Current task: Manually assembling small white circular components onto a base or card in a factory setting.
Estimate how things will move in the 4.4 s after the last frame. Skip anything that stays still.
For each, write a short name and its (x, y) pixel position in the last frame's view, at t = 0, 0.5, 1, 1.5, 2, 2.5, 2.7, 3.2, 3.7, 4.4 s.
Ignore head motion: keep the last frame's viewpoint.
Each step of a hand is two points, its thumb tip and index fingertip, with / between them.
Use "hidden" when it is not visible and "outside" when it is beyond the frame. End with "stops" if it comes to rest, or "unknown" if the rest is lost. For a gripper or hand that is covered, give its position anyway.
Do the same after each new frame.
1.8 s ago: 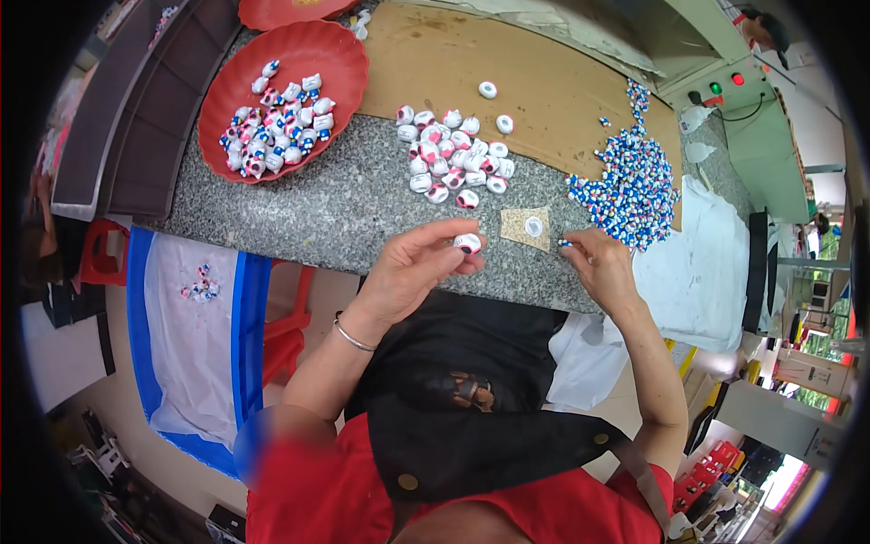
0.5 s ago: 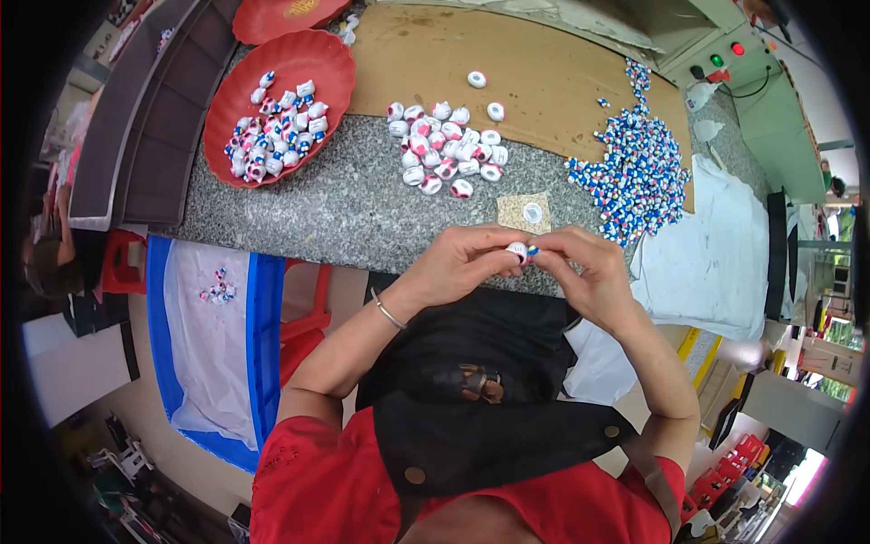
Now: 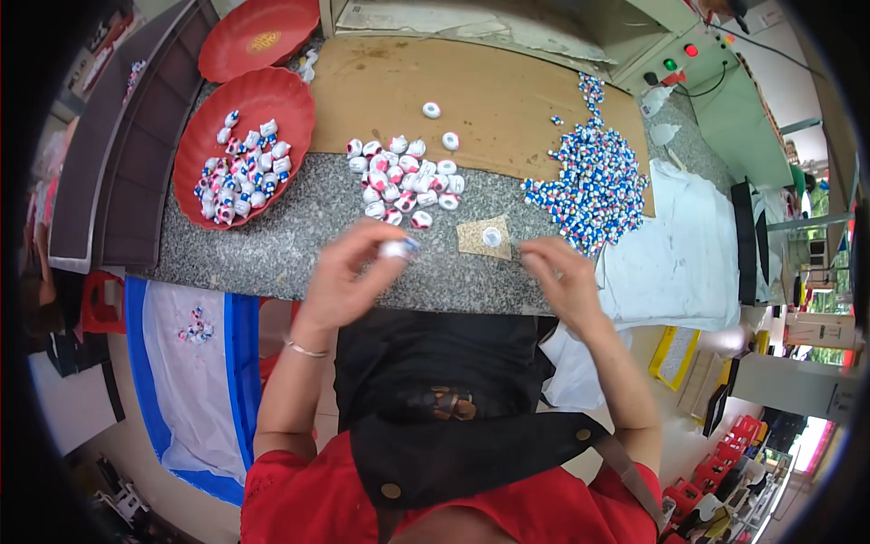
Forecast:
white and pink toy head: hidden hidden hidden (397, 242) (424, 260) (461, 252) (482, 264) (474, 285) (225, 203) hidden
small blue toy body: hidden hidden hidden (531, 257) (518, 247) (502, 235) (498, 259) (487, 285) (232, 187) hidden
left hand: (399, 259)/(403, 241) (290, 213)/(277, 194) (386, 227)/(403, 203) (387, 250)/(401, 221) (418, 274)/(429, 244) (464, 267)/(463, 239) (481, 276)/(482, 253) (472, 283)/(491, 276) (236, 204)/(225, 187) (534, 310)/(557, 286)
right hand: (529, 262)/(523, 246) (541, 197)/(537, 189) (545, 272)/(544, 263) (539, 261)/(537, 254) (507, 238)/(507, 234) (510, 242)/(507, 230) (507, 259)/(497, 254) (491, 292)/(486, 281) (574, 261)/(577, 258) (538, 298)/(537, 285)

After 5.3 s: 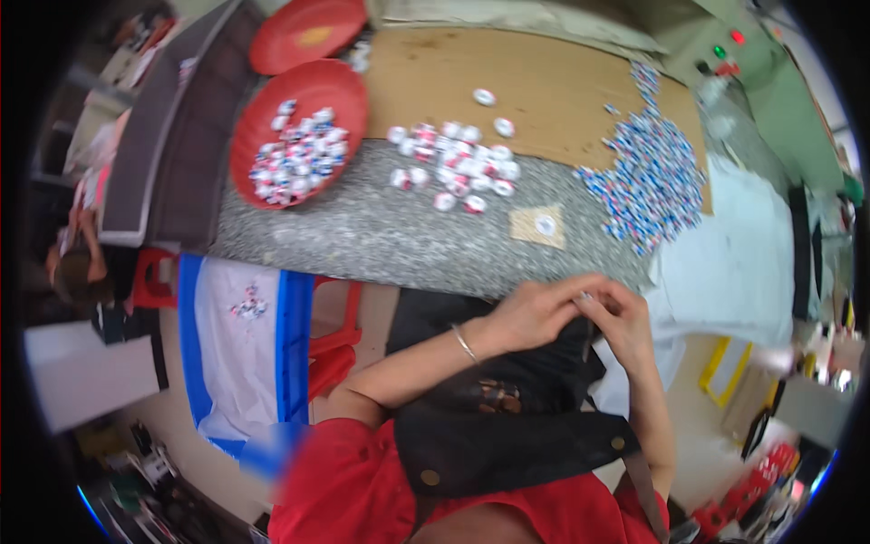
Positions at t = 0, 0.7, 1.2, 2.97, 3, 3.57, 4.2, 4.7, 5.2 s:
white and pink toy head: (400, 178) (400, 179) (471, 250) (378, 184) (372, 184) hidden hidden hidden hidden
small blue toy body: (586, 295) (592, 245) hidden (384, 171) (377, 171) hidden hidden hidden hidden
white and pink toy head: (444, 201) (444, 201) (444, 201) (444, 201) (444, 201) (444, 201) (475, 237) stops
small blue toy body: hidden hidden hidden (616, 235) (614, 235) (584, 244) (581, 248) (577, 234) (561, 230)
left hand: (582, 307)/(602, 275) (405, 189)/(401, 168) (470, 267)/(479, 237) (357, 185)/(377, 164) (354, 183)/(374, 162) (399, 203)/(394, 178) (468, 251)/(482, 220) (468, 249)/(482, 221) (486, 256)/(488, 224)
right hand: (582, 301)/(581, 293) (599, 253)/(596, 243) (555, 232)/(555, 229) (622, 240)/(614, 227) (624, 241)/(617, 229) (592, 251)/(586, 238) (585, 256)/(580, 244) (581, 241)/(581, 228) (559, 233)/(553, 224)

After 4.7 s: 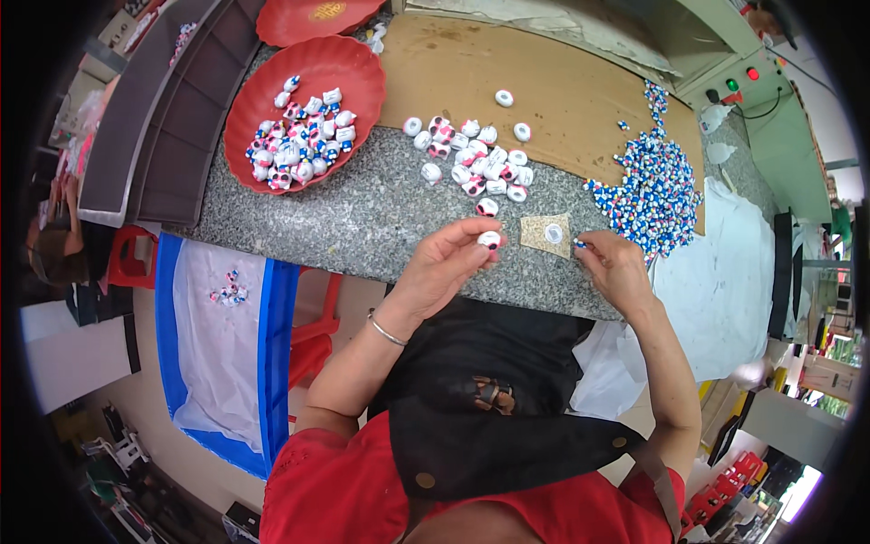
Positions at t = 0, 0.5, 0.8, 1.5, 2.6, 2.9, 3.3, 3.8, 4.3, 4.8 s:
white and pink toy head: (489, 241) (492, 239) (521, 243) (545, 281) hidden hidden hidden hidden hidden hidden
small blue toy body: (579, 243) (566, 238) (555, 234) (553, 278) hidden hidden hidden hidden hidden hidden
white and pink toy head: hidden hidden hidden hidden hidden hidden (453, 211) (490, 248) (523, 247) (532, 274)
small blue toy body: hidden hidden hidden hidden hidden (595, 243) (567, 237) (565, 236) (562, 235) (544, 276)
left hand: (478, 251)/(493, 223) (495, 260)/(498, 226) (517, 260)/(522, 233) (534, 277)/(554, 270) (466, 200)/(482, 186) (464, 190)/(490, 174) (454, 223)/(463, 187) (490, 270)/(495, 236) (523, 263)/(526, 237) (527, 279)/(545, 263)
right hand: (583, 250)/(583, 238) (564, 241)/(559, 232) (565, 242)/(561, 231) (554, 288)/(549, 275) (612, 257)/(605, 244) (602, 250)/(599, 239) (573, 245)/(569, 232) (557, 240)/(559, 234) (563, 245)/(563, 235) (547, 282)/(548, 270)

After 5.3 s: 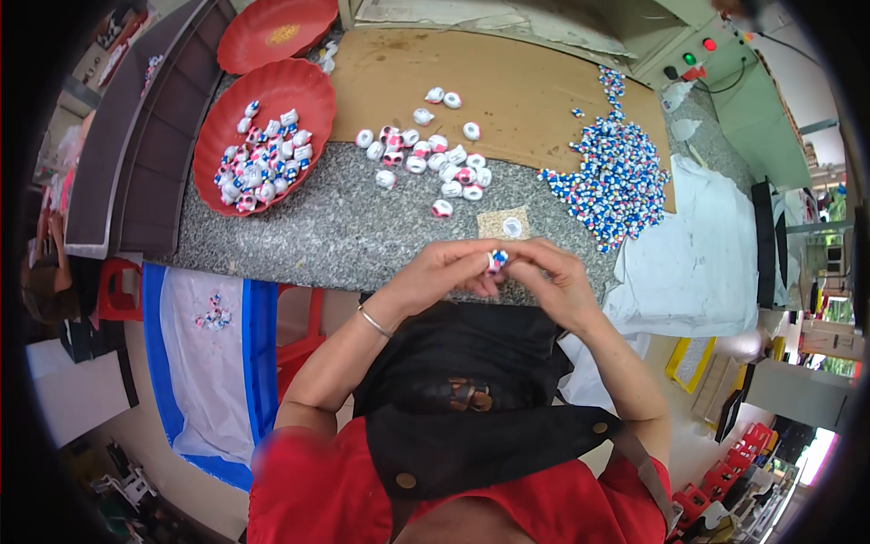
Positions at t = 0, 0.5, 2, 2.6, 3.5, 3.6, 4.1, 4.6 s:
white and pink toy head: (442, 208) (442, 208) (453, 232) (444, 248) (474, 241) (482, 241) (500, 268) (408, 223)
small blue toy body: hidden hidden (556, 238) (548, 244) (517, 227) (522, 225) (513, 267) (424, 220)
left hand: (487, 262)/(507, 254) (269, 175)/(265, 158) (448, 243)/(458, 222) (442, 252)/(453, 232) (478, 259)/(479, 231) (484, 257)/(486, 230) (495, 273)/(514, 258) (417, 234)/(425, 211)
right hand: (511, 273)/(504, 260) (579, 223)/(574, 203) (561, 245)/(561, 236) (555, 252)/(551, 239) (523, 234)/(523, 226) (526, 232)/(528, 219) (519, 274)/(513, 263) (553, 233)/(549, 215)

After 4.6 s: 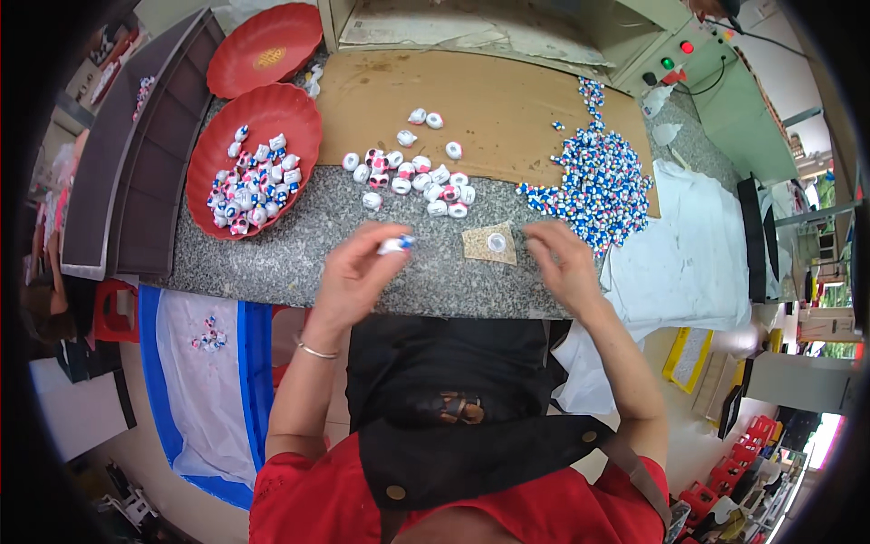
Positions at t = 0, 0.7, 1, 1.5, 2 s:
white and pink toy head: (436, 208) (432, 210) (431, 211) (435, 260) (439, 269)
left hand: (399, 256)/(406, 234) (450, 219)/(443, 207) (439, 220)/(437, 207) (434, 273)/(442, 245) (442, 286)/(447, 256)
right hand: (533, 246)/(527, 229) (547, 214)/(540, 209) (550, 260)/(541, 251) (536, 259)/(533, 252) (540, 265)/(536, 252)

